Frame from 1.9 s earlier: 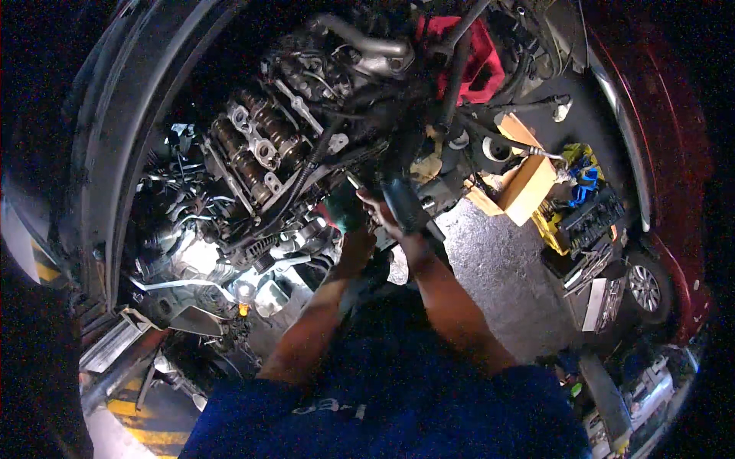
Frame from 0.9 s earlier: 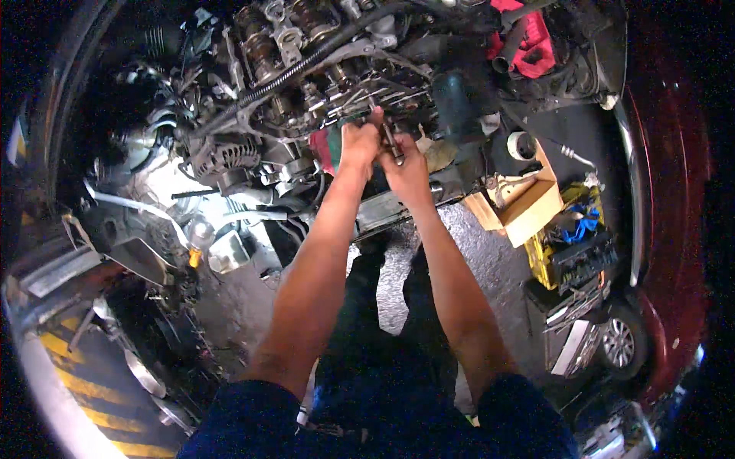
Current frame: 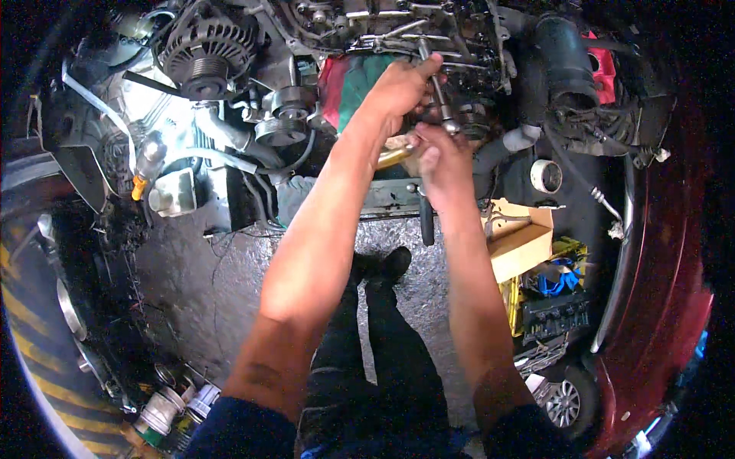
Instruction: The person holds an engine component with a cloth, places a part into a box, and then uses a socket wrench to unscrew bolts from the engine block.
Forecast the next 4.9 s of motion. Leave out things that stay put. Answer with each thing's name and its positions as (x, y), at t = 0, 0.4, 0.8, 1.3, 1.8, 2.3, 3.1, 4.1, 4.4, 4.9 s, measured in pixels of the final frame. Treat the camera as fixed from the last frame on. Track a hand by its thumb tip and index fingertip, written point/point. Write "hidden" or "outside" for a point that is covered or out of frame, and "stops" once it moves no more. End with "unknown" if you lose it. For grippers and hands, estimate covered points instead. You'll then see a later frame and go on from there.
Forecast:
left hand: (444, 57)/(445, 85) (444, 67)/(429, 94) (438, 74)/(419, 91) (442, 66)/(431, 89) (445, 61)/(446, 82) (440, 66)/(442, 95) (440, 63)/(441, 83) (444, 68)/(451, 93) (437, 59)/(447, 80) (439, 66)/(431, 87)
right hand: (422, 126)/(432, 112) (413, 130)/(425, 113) (417, 129)/(427, 115) (418, 127)/(433, 114) (423, 124)/(435, 111) (423, 133)/(427, 122) (427, 125)/(437, 112) (425, 127)/(436, 113) (424, 129)/(431, 109) (433, 128)/(447, 106)

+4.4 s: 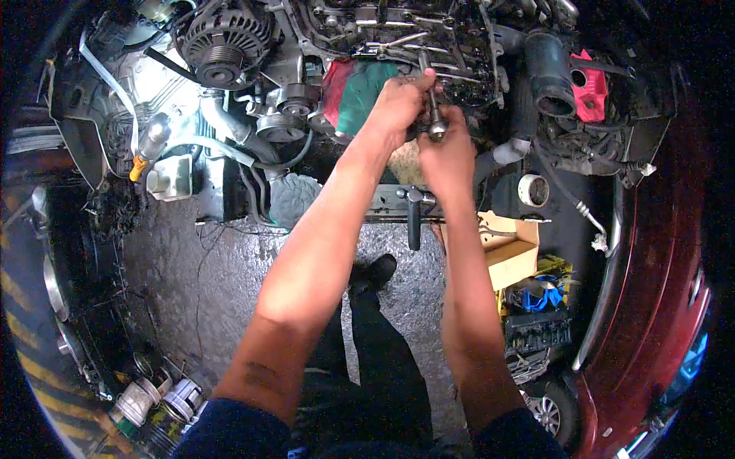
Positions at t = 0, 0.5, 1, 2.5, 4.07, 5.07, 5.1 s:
ratchet wrench with yellow handle and long socket: (434, 115) (437, 117) (438, 119) (443, 118) (443, 322) (452, 308) (455, 308)
small metal socket: hidden hidden hidden (393, 97) hidden (435, 107) (434, 110)
left hand: (434, 68)/(442, 89) (435, 76)/(427, 96) (438, 77)/(432, 98) (383, 70)/(421, 82) (411, 54)/(429, 58) (417, 89)/(436, 96) (422, 99)/(439, 106)
right hand: (417, 132)/(424, 114) (425, 133)/(439, 114) (418, 134)/(430, 115) (427, 137)/(438, 121) (430, 332)/(437, 328) (440, 322)/(442, 319) (445, 319)/(447, 316)

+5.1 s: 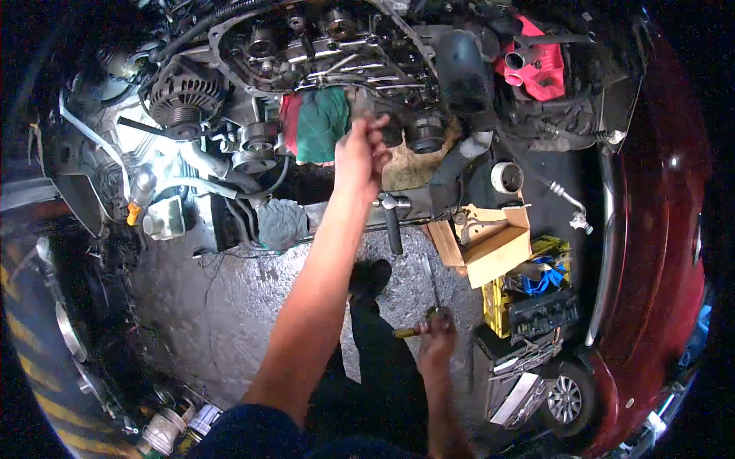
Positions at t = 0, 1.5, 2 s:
ratchet wrench with yellow handle and long socket: (438, 305) (376, 268) (348, 303)
small metal socket: (377, 123) (344, 280) (318, 308)
left hand: (362, 116)/(382, 118) (340, 262)/(360, 260) (338, 303)/(341, 304)
right hand: (429, 317)/(431, 313) (365, 277)/(368, 272) (342, 308)/(349, 307)

